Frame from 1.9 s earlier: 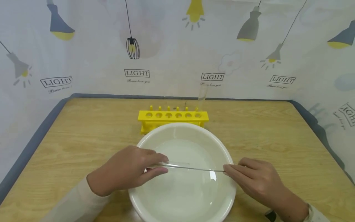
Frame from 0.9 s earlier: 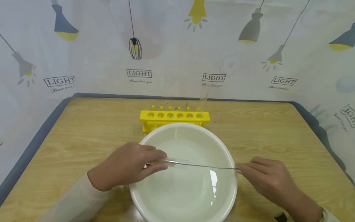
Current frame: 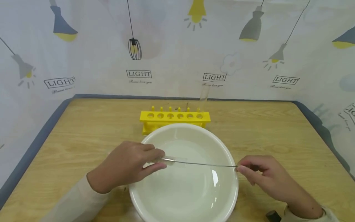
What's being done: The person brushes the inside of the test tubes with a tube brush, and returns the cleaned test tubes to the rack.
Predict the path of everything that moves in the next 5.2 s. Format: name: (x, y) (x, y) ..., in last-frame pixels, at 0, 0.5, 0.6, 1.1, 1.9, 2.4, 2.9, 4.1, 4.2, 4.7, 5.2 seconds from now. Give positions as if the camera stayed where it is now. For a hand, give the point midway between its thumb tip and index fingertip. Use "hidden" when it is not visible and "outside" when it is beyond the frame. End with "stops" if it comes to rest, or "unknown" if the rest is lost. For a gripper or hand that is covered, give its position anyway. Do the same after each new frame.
clear glass test tube: (149, 157) (149, 157) (149, 157) (150, 158) (147, 155) (147, 154) (147, 155) (151, 161) (152, 162) (153, 163) (153, 165)
wire-handled test tube brush: (197, 164) (197, 165) (198, 165) (201, 165) (198, 159) (196, 158) (193, 159) (179, 167) (178, 167) (177, 169) (176, 171)
left hand: (165, 160) (166, 161) (166, 161) (168, 162) (169, 156) (169, 156) (169, 157) (174, 164) (174, 165) (175, 167) (175, 169)
right hand: (237, 166) (237, 168) (238, 167) (244, 171) (240, 164) (238, 164) (234, 166) (221, 177) (221, 178) (218, 181) (214, 180)

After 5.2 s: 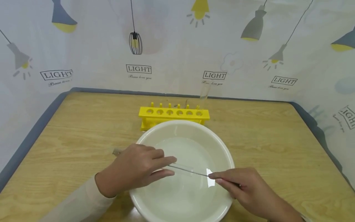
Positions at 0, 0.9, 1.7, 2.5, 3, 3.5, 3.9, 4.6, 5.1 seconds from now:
clear glass test tube: (153, 161) (151, 162) (150, 162) (147, 161) (146, 160) (149, 166) (150, 166) (154, 172) (152, 169)
wire-handled test tube brush: (175, 167) (174, 169) (173, 169) (171, 169) (172, 168) (173, 172) (173, 173) (176, 179) (175, 176)
left hand: (175, 165) (170, 168) (169, 168) (166, 168) (165, 167) (167, 172) (167, 172) (170, 176) (169, 174)
right hand: (213, 177) (212, 179) (211, 177) (213, 175) (213, 175) (210, 177) (211, 181) (212, 190) (209, 187)

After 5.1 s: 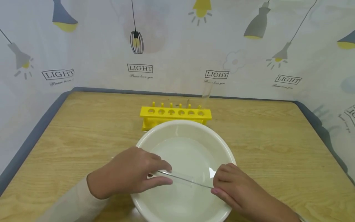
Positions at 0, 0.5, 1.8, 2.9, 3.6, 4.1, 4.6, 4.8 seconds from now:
clear glass test tube: (154, 170) (152, 167) (144, 161) (144, 153) (146, 152) (151, 159) (149, 160) (149, 163)
wire-handled test tube brush: (177, 177) (177, 173) (189, 170) (204, 164) (202, 160) (185, 165) (170, 167) (169, 170)
left hand: (171, 175) (169, 173) (162, 167) (168, 157) (169, 154) (174, 162) (173, 164) (171, 169)
right hand: (211, 188) (215, 182) (226, 179) (247, 175) (245, 172) (228, 175) (212, 186) (207, 187)

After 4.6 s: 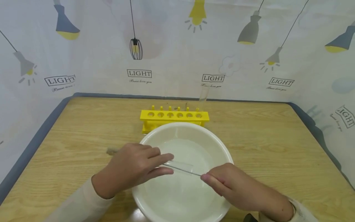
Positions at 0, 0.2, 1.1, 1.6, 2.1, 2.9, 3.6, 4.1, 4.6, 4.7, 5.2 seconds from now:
clear glass test tube: (150, 160) (149, 162) (150, 165) (148, 163) (146, 161) (143, 157) (142, 153) (137, 150) (131, 151) (131, 151) (125, 150)
wire-handled test tube brush: (169, 166) (168, 170) (175, 170) (189, 169) (198, 169) (209, 165) (212, 164) (212, 161) stops
left hand: (173, 163) (170, 168) (168, 169) (165, 168) (164, 166) (158, 162) (158, 159) (155, 155) (149, 156) (147, 157) (143, 156)
right hand: (210, 183) (206, 185) (213, 176) (227, 175) (228, 178) (252, 175) (254, 172) stops

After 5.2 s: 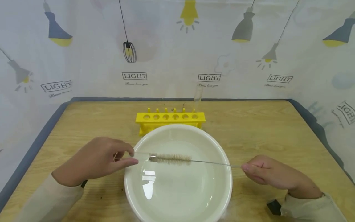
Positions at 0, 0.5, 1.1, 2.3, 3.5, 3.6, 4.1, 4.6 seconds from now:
clear glass test tube: (119, 154) (112, 149) (126, 126) (139, 93) (144, 109) stops
wire-handled test tube brush: (207, 162) (210, 158) (208, 163) (205, 161) (204, 161) (204, 161) (205, 162) (199, 158)
left hand: (137, 160) (130, 150) (136, 125) (149, 94) (150, 108) stops
right hand: (251, 170) (250, 168) (247, 170) (243, 172) (237, 173) (232, 170) (231, 170) (228, 165)

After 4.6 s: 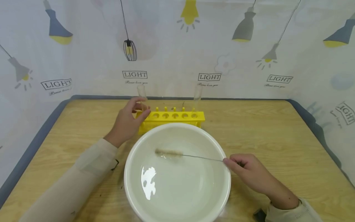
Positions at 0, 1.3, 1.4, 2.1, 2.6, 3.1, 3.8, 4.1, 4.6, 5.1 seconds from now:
clear glass test tube: (196, 105) (196, 105) (196, 105) (197, 103) (199, 98) (192, 90) (159, 105) (143, 126) (134, 142) (131, 152)
wire-handled test tube brush: (199, 157) (198, 159) (198, 160) (198, 161) (198, 160) (199, 156) (200, 155) (200, 155) (204, 154) (209, 155)
left hand: (150, 105) (195, 98) (197, 98) (202, 101) (204, 94) (196, 86) (167, 100) (162, 117) (154, 133) (157, 144)
right hand: (227, 164) (224, 167) (224, 168) (223, 168) (223, 166) (227, 161) (224, 157) (226, 158) (234, 155) (244, 151)

